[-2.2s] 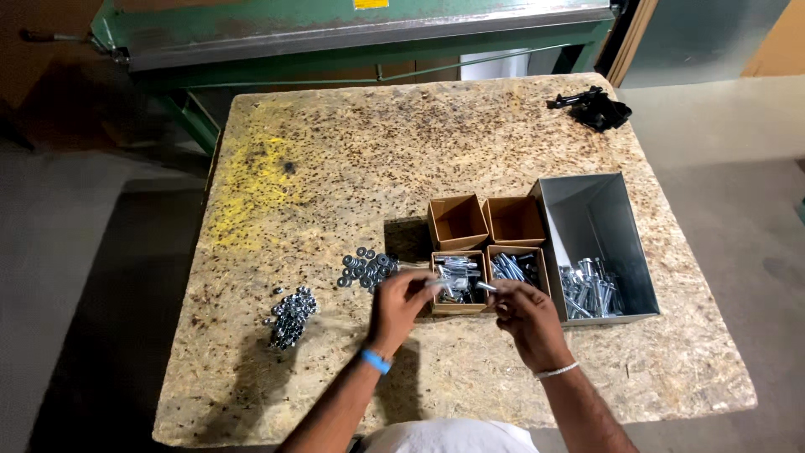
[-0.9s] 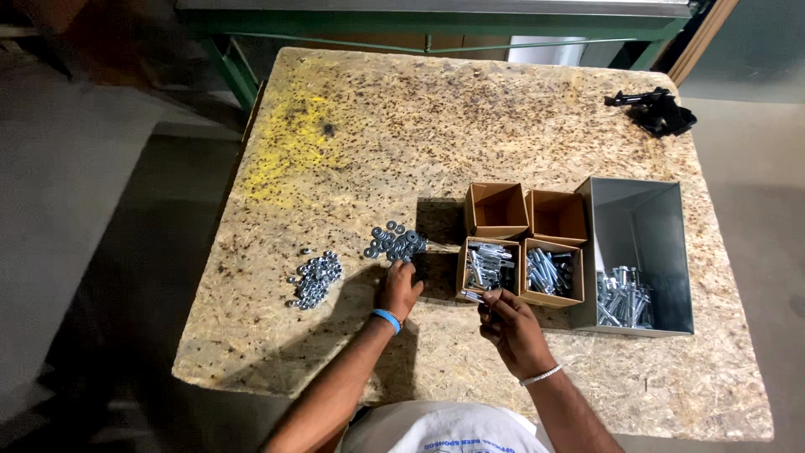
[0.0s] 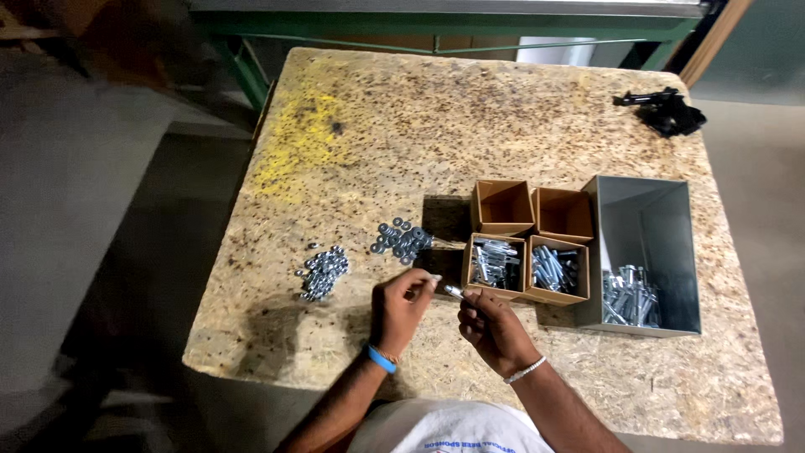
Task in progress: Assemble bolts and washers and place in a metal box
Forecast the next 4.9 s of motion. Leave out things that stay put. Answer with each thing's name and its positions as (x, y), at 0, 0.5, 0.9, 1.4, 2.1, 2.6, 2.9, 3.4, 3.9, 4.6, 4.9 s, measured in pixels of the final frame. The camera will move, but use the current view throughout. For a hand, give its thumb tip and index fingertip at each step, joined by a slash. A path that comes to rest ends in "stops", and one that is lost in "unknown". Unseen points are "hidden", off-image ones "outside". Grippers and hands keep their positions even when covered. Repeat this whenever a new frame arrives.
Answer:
silver bolt: (462, 296) (445, 299) (449, 298) (453, 299) (452, 299) (456, 302) (455, 301) (455, 298) (455, 295) (456, 294) (463, 294)
flat steel washer: (435, 278) (433, 289) (443, 291) (445, 293) (439, 292) (444, 296) (444, 295) (442, 292) (443, 287) (443, 287) (450, 288)
small hex nut: hidden hidden hidden hidden (425, 289) (440, 296) (440, 296) (438, 292) (437, 287) (439, 287) (446, 288)
left hand: (432, 282)/(432, 279) (420, 305)/(422, 295) (333, 295)/(329, 288) (336, 288)/(334, 286) (424, 293)/(429, 279) (441, 300)/(440, 289) (439, 297)/(443, 288) (442, 299)/(438, 274) (439, 289)/(437, 278) (425, 281)/(444, 274) (444, 287)/(438, 297)
right hand: (466, 296)/(475, 307) (443, 293)/(445, 293) (453, 293)/(453, 291) (457, 295)/(460, 294) (455, 295)/(457, 297) (457, 298)/(456, 299) (457, 298)/(455, 296) (457, 295)/(455, 295) (456, 290)/(458, 293) (458, 291)/(459, 293) (466, 291)/(469, 296)

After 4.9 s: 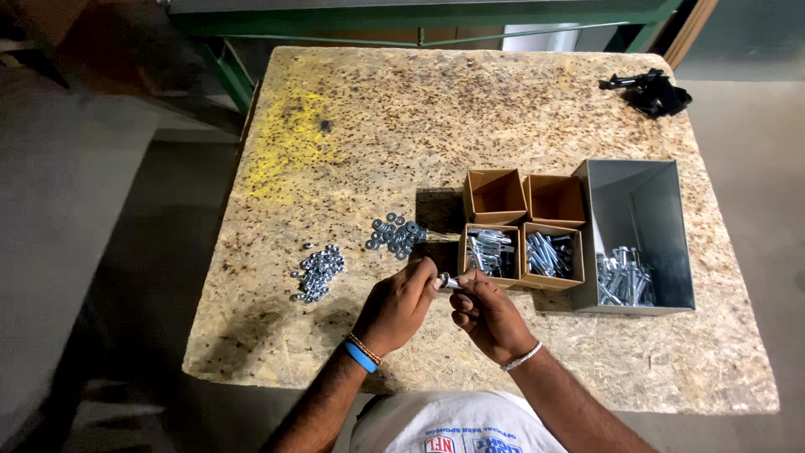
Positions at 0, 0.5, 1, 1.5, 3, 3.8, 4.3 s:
silver bolt: (457, 284) (473, 297) (524, 278) (628, 272) hidden hidden hidden
silver metal sleeve: (452, 283) (469, 294) (520, 273) (626, 269) hidden hidden hidden
flat steel washer: (444, 279) (479, 272) (515, 264) hidden hidden hidden hidden
small hex nut: (439, 279) (478, 270) (513, 261) hidden hidden hidden hidden
silver bolt: hidden hidden hidden hidden (562, 280) (483, 280) (447, 302)
silver metal sleeve: hidden hidden hidden hidden (473, 251) (454, 282) (438, 300)
left hand: (438, 278)/(432, 289) (465, 278)/(455, 293) (475, 289)/(476, 277) (467, 290)/(464, 275) (479, 263)/(473, 246) (435, 285)/(443, 280) (447, 297)/(448, 295)
right hand: (459, 281)/(463, 286) (470, 294)/(467, 302) (521, 292)/(515, 297) (613, 284)/(614, 282) (575, 290)/(560, 277) (474, 276)/(475, 278) (446, 307)/(429, 298)

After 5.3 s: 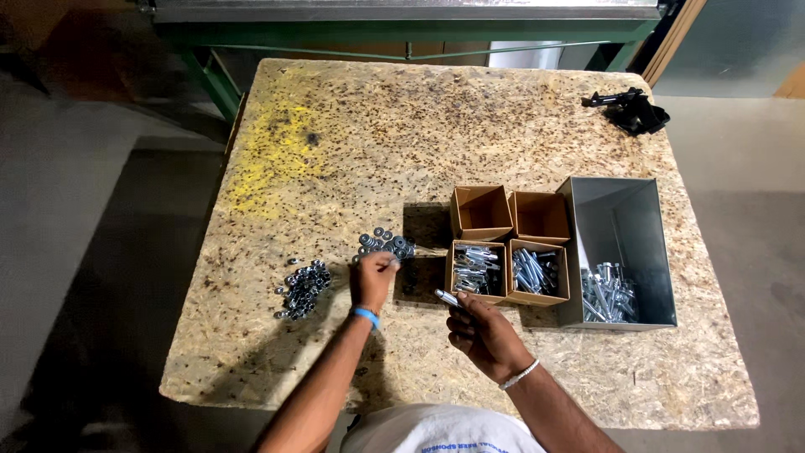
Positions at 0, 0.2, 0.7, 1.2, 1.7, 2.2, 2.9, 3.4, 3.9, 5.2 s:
silver bolt: (457, 303) (448, 304) (429, 307) (427, 311) (435, 310) (439, 318) (443, 320) (443, 314) (442, 310) (446, 325)
silver metal sleeve: (448, 298) (440, 298) (422, 303) (422, 306) (427, 308) (431, 316) (436, 319) (436, 313) (434, 309) (440, 322)
flat steel washer: (394, 264) (414, 276) (415, 296) (414, 298) (418, 305) (419, 315) (426, 317) (427, 310) (425, 308) (430, 319)
small hex nut: hidden hidden hidden hidden (333, 301) (411, 316) (422, 319) (422, 311) (420, 307) (426, 319)
left hand: (396, 268)/(391, 255) (417, 279)/(415, 274) (404, 322)/(403, 294) (315, 305)/(309, 308) (340, 304)/(333, 302) (412, 324)/(412, 313) (422, 324)/(424, 321) (420, 321)/(425, 294) (414, 317)/(426, 301) (421, 324)/(421, 327)
right hand: (458, 298)/(467, 311) (451, 298)/(458, 312) (429, 297)/(436, 318) (427, 302)/(432, 318) (436, 303)/(445, 316) (443, 310)/(450, 324) (448, 313)/(455, 326) (448, 308)/(455, 322) (448, 304)/(451, 316) (448, 316)/(452, 334)

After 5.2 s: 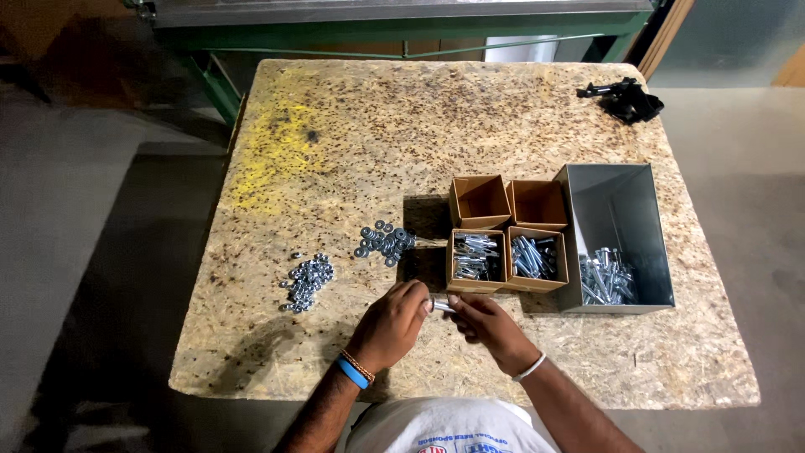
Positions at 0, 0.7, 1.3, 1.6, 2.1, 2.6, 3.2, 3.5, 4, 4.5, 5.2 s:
silver bolt: (448, 308) (628, 267) hidden hidden hidden hidden hidden hidden hidden hidden hidden
silver metal sleeve: (441, 306) (624, 265) hidden hidden hidden hidden hidden hidden hidden hidden hidden
silver bolt: hidden hidden hidden hidden (536, 270) (512, 266) (463, 274) (457, 276) (440, 289) (461, 283) (459, 286)
silver metal sleeve: hidden hidden hidden hidden hidden (447, 241) (417, 279) (416, 284) (417, 290) (451, 276) (451, 280)
left hand: (423, 307)/(423, 311) (424, 292)/(425, 298) (430, 291)/(427, 300) (436, 290)/(434, 297) (464, 256)/(467, 246) (434, 237)/(434, 230) (407, 271)/(399, 261) (418, 277)/(416, 272) (433, 295)/(430, 275) (384, 274)/(382, 270) (390, 269)/(388, 263)
right hand: (450, 300)/(453, 318) (607, 265)/(616, 257) (521, 263)/(538, 267) (519, 264)/(537, 271) (538, 274)/(549, 273) (519, 272)/(513, 268) (463, 275)/(462, 273) (452, 274)/(452, 271) (442, 287)/(442, 286) (460, 280)/(461, 282) (461, 281)/(457, 285)

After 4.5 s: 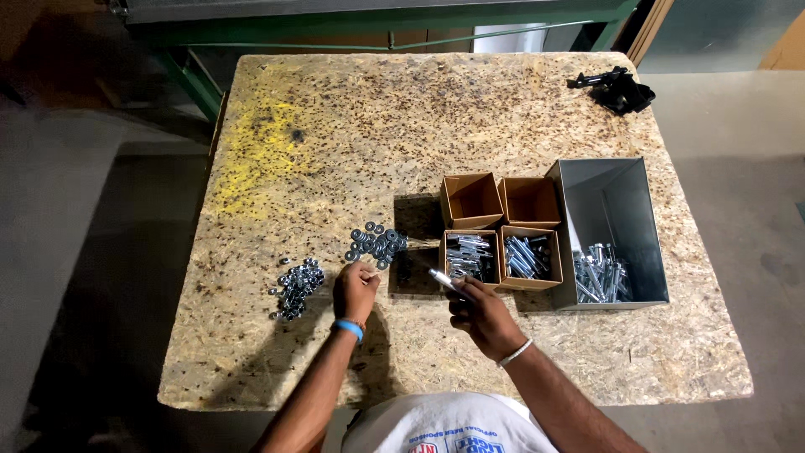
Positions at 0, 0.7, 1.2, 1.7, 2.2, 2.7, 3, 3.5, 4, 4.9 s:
silver bolt: (454, 287) (453, 290) (434, 297) (421, 305) (428, 300) (434, 298) (438, 299) (435, 297) (436, 297) (438, 291)
silver metal sleeve: (444, 279) (444, 284) (424, 290) (414, 298) (422, 292) (428, 293) stops
flat steel washer: hidden (382, 262) (409, 281) (401, 291) (415, 283) (421, 285) stops
small hex nut: hidden hidden hidden hidden hidden hidden (362, 261) (411, 291) stops
left hand: (376, 277)/(374, 274) (383, 271)/(380, 265) (407, 285)/(413, 274) (397, 300)/(406, 287) (397, 303)/(396, 279) (325, 277)/(322, 275) (363, 270)/(360, 266) (415, 297)/(412, 280) (417, 298)/(416, 284) (418, 288)/(417, 270)
right hand: (453, 284)/(454, 286) (454, 285)/(450, 289) (436, 292)/(436, 298) (423, 298)/(417, 307) (430, 294)/(428, 305) (436, 293)/(424, 300) (440, 293)/(431, 299) (440, 294)/(440, 296) (440, 295)/(441, 299) (443, 290)/(445, 292)

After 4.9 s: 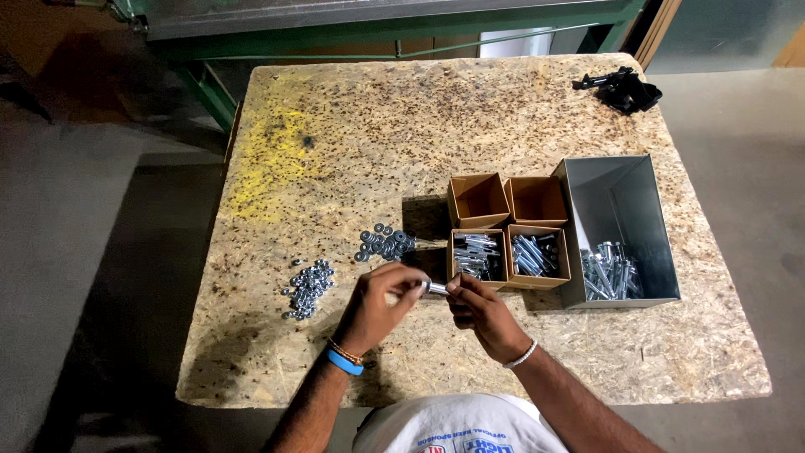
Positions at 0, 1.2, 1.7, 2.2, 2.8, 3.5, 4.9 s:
silver bolt: (445, 289) (455, 294) (471, 306) (480, 312) (623, 268) hidden hidden
silver metal sleeve: (436, 288) (446, 293) (462, 303) (471, 308) (618, 264) hidden hidden
flat steel washer: (428, 286) (435, 291) (452, 300) (460, 304) hidden hidden hidden
small hex nut: (423, 284) (431, 291) (449, 298) (456, 302) hidden hidden hidden
left hand: (425, 284)/(424, 267) (433, 288)/(428, 304) (452, 303)/(453, 302) (458, 303)/(459, 303) (445, 288)/(449, 282) (441, 284)/(447, 290) (458, 286)/(452, 274)
right hand: (450, 288)/(452, 290) (458, 291)/(461, 296) (475, 304)/(476, 315) (482, 311)/(507, 325) (613, 267)/(620, 264) (518, 269)/(515, 251) (527, 256)/(529, 253)

